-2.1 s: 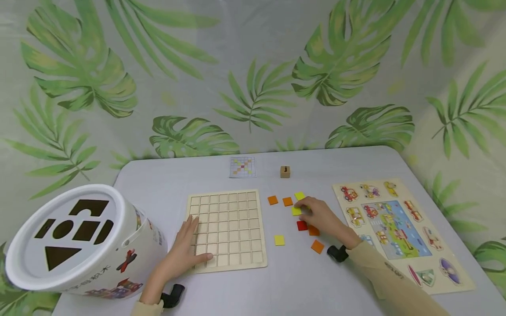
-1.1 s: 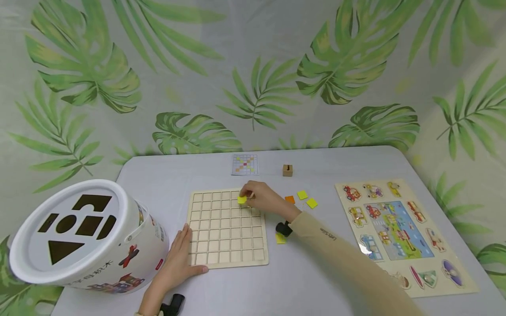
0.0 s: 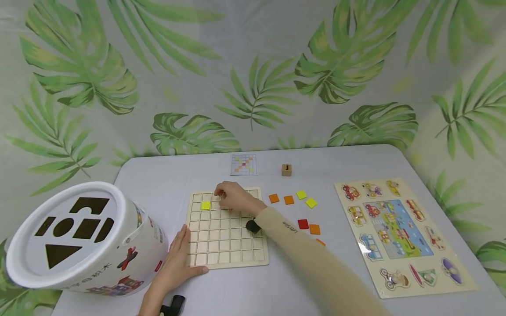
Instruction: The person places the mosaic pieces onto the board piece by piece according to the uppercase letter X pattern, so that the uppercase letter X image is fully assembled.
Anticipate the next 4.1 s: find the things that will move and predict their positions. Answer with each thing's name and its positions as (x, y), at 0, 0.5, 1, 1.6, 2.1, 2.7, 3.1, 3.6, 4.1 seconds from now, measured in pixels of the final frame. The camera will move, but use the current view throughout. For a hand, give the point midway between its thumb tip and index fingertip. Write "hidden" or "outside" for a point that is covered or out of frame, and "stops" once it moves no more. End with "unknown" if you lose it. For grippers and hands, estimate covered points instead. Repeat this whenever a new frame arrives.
orange square tile: (274, 198) (274, 199) (266, 198) (244, 203) stops
yellow square tile: (311, 203) (311, 203) (311, 203) (311, 203) (311, 202) (311, 202) (290, 200) (224, 210) (214, 214)
right hand: (223, 199) (278, 198) (270, 198) (248, 202) (288, 194) (311, 203) (291, 200) (227, 210) (218, 214)

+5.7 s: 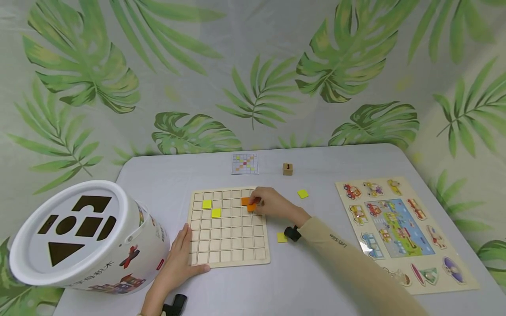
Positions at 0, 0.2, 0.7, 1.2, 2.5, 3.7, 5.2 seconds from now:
orange square tile: (252, 207) (240, 211) stops
red square tile: (305, 222) (305, 222) (305, 222) (305, 222) (236, 221) (226, 221) (226, 221)
orange square tile: (316, 228) (316, 228) (316, 228) (316, 228) (316, 228) (316, 228) (284, 224)
right hand: (256, 206) (244, 210) (246, 208) (300, 212) (239, 221) (305, 218) (287, 223)

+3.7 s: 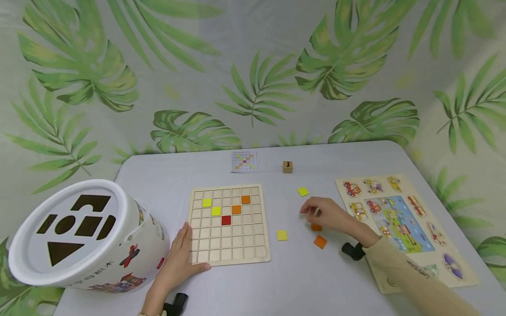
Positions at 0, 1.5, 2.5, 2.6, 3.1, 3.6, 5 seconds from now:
orange square tile: (316, 226) (284, 222) (215, 231) stops
yellow square tile: (282, 235) (282, 235) (282, 235) (282, 235) (281, 236) (278, 231) (236, 229)
right hand: (305, 216) (287, 221) (221, 230) (225, 227) (280, 230) (281, 231) (296, 229)

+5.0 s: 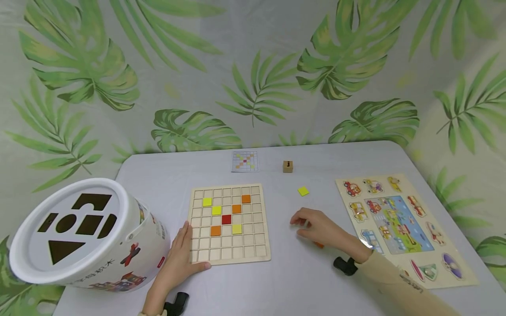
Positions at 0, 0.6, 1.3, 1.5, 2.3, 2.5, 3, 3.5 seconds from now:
orange square tile: (319, 245) (317, 238) (231, 237) (214, 241) (204, 243) stops
yellow square tile: (303, 190) (303, 190) (303, 190) (303, 190) (303, 190) (303, 190) (302, 192) (264, 223)
right hand: (296, 228) (317, 238) (234, 238) (219, 240) (229, 223) (267, 204) (304, 193) (271, 218)

